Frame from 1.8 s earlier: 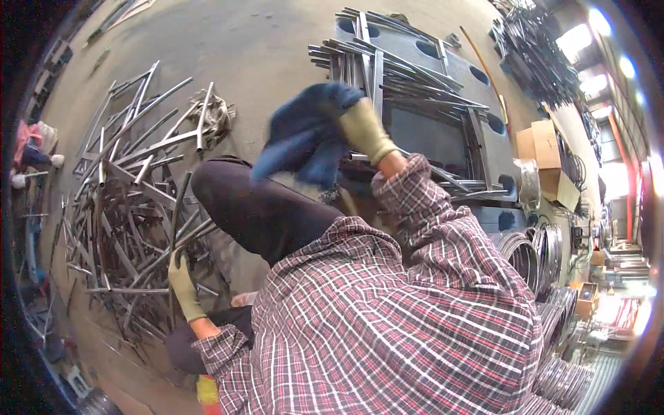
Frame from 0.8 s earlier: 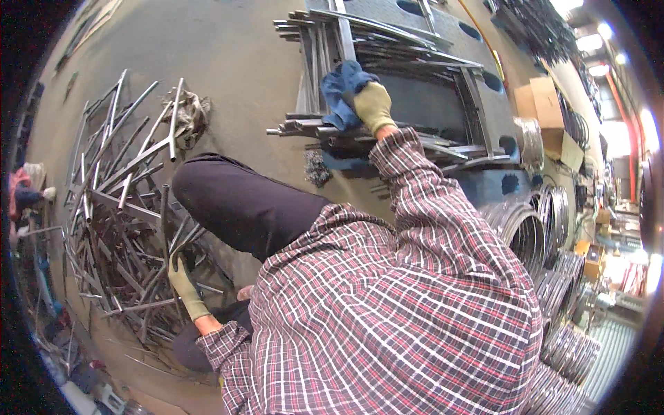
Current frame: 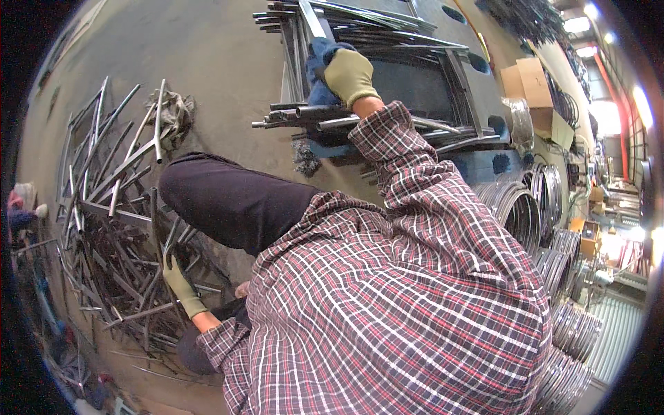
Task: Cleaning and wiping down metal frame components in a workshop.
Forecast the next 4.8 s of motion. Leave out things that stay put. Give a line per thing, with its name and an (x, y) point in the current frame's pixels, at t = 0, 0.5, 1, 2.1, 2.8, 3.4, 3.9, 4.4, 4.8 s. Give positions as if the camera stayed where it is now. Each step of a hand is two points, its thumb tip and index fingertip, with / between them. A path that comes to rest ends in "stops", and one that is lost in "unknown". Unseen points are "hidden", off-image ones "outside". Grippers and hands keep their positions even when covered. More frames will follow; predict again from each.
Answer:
blue cleaning cloth: (324, 71) (330, 82) (331, 77) (335, 65) (352, 68) (342, 69) (325, 75) (331, 92) (334, 99)
H-shaped metal tube frame: (324, 50) (327, 57) (329, 49) (323, 39) (332, 44) (322, 43) (307, 40) (298, 44) (297, 49)
left hand: (171, 255)/(168, 249) (172, 254)/(168, 248) (174, 258)/(170, 252) (190, 254)/(185, 247) (191, 257)/(184, 253) (172, 260)/(166, 252) (282, 70)/(287, 62) (308, 65)/(294, 53) (324, 68)/(292, 53)
right hand: (328, 62)/(334, 62) (334, 77)/(337, 71) (343, 74)/(343, 72) (330, 68)/(342, 67) (362, 69)/(355, 61) (342, 60)/(340, 70) (320, 89)/(322, 74) (318, 107)/(320, 87) (324, 109)/(321, 89)

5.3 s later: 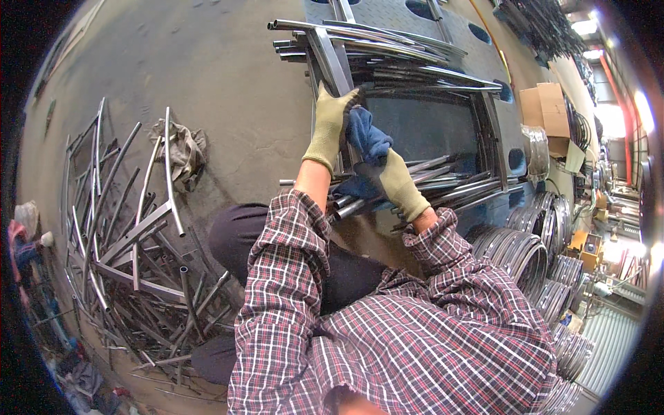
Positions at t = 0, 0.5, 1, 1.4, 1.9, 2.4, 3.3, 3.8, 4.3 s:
blue cleaning cloth: (366, 140) (375, 137) (387, 137) (374, 141) (361, 148) (367, 140) (378, 123) (368, 119) (387, 126)
H-shaped metal tube frame: (342, 99) (355, 95) (369, 94) (358, 105) (345, 118) (356, 114) (368, 101) (365, 89) (358, 95)
left hand: (360, 91)/(331, 78) (367, 101)/(333, 73) (384, 98)/(362, 76) (373, 105)/(355, 91) (354, 115)/(329, 100) (334, 95)/(311, 88) (365, 178)/(354, 147) (325, 165)/(333, 148) (331, 171)/(334, 149)
right hand: (362, 164)/(367, 143) (361, 152)/(356, 138) (371, 157)/(371, 147) (362, 159)/(362, 154) (362, 160)/(363, 161) (370, 152)/(377, 149) (383, 141)/(371, 135) (358, 122)/(357, 120) (379, 131)/(383, 127)

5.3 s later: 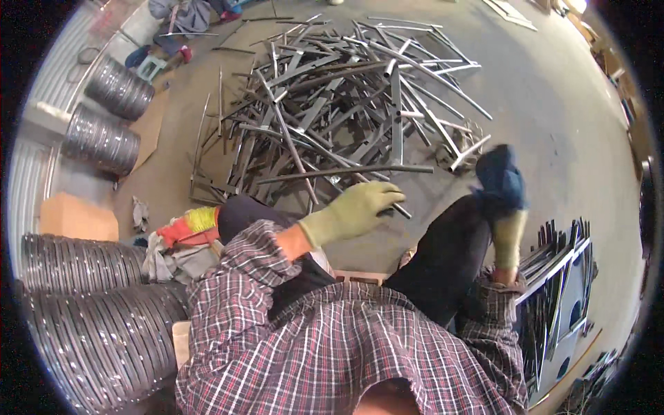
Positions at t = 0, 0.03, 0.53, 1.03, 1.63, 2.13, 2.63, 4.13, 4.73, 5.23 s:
blue cleaning cloth: (500, 182) (482, 172) (423, 134) (390, 60) (535, 55) (635, 188) (595, 129) (592, 175) (573, 173) (569, 160)
H-shaped metal tube frame: (330, 72) (330, 72) (330, 72) (353, 73) outside (591, 176) (427, 58) (463, 160) (455, 130) (453, 159)
left hand: (389, 220)/(405, 198) (378, 214)/(392, 191) (334, 204)/(340, 188) (336, 213)/(341, 196) (333, 206)/(336, 192) (255, 90)/(258, 74) (239, 93)/(235, 63) (386, 131)/(389, 109) (381, 135)/(385, 114) (360, 119)/(363, 107)
right hand: (492, 193)/(495, 181) (481, 187)/(482, 177) (426, 140)/(421, 125) (396, 61)/(395, 58) (534, 43)/(533, 38) (562, 139)/(562, 129) (578, 130)/(576, 118) (560, 89)/(547, 64) (563, 118)/(549, 93) (585, 159)/(572, 132)

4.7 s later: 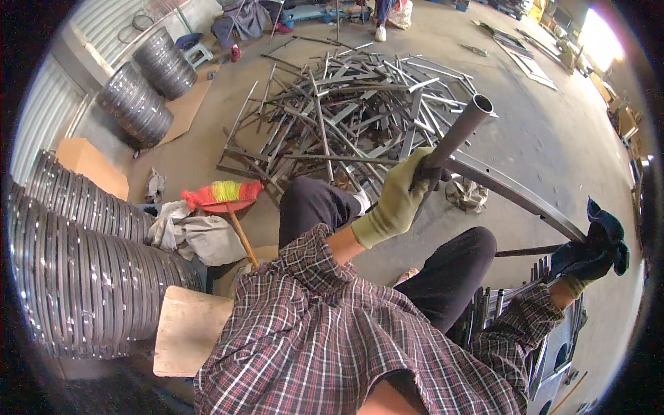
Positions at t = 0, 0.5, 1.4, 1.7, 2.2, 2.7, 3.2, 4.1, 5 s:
blue cleaning cloth: (596, 244) (594, 231) (512, 167) (384, 178) (449, 279) (409, 314) (426, 301) hidden hidden
H-shaped metal tube frame: (519, 194) (507, 181) (412, 168) (432, 174) (404, 156) (387, 132) (390, 144) (450, 137) (448, 144)
left hand: (429, 177)/(437, 157) (415, 158)/(419, 146) (333, 124)/(344, 133) (335, 128)/(342, 132) (301, 119)/(313, 134) (281, 104)/(288, 112) (280, 99)/(293, 110) (393, 107)/(391, 85) (429, 101)/(423, 88)
right hand: (597, 189)/(588, 162) (609, 230)/(602, 203) (491, 162)/(496, 150) (406, 186)/(407, 167) (447, 285)/(452, 283) (409, 316)/(414, 318) (434, 307)/(436, 305) (493, 166)/(488, 161) (486, 167)/(476, 164)

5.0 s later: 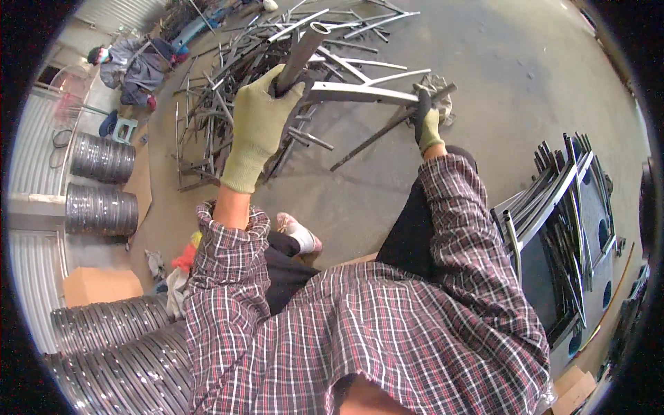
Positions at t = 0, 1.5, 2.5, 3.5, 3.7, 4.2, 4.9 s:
H-shaped metal tube frame: (365, 93) (308, 79) (318, 75) (342, 97) (338, 96) (338, 101) (307, 118)
left hand: (302, 79)/(292, 68) (242, 125)/(253, 123) (236, 136)/(248, 134) (255, 92)/(252, 92) (259, 88)/(256, 93) (249, 88)/(243, 85) (237, 154)/(218, 133)
right hand: (424, 88)/(414, 90) outside outside (426, 78)/(419, 77) (429, 81)/(424, 79) (424, 83)/(416, 82) (396, 87)/(387, 87)

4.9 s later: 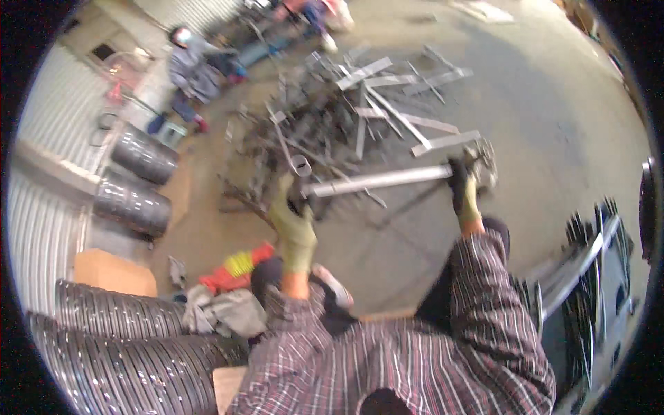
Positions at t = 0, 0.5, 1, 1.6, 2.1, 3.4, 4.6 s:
H-shaped metal tube frame: (382, 179) (396, 177) (399, 180) (404, 184) (398, 186) (378, 171) (391, 161)
left hand: (310, 201)/(296, 176) (297, 187)/(301, 167) (186, 357)/(45, 192) (160, 251)/(86, 164) (317, 214)/(295, 179) (258, 191)/(262, 181) (273, 192)/(285, 182)
right hand: (462, 161)/(453, 159) (472, 159)/(468, 152) (465, 158)/(465, 152) (469, 160)/(468, 150) (471, 159)/(462, 155) (495, 142)/(489, 120) (508, 119)/(502, 94)

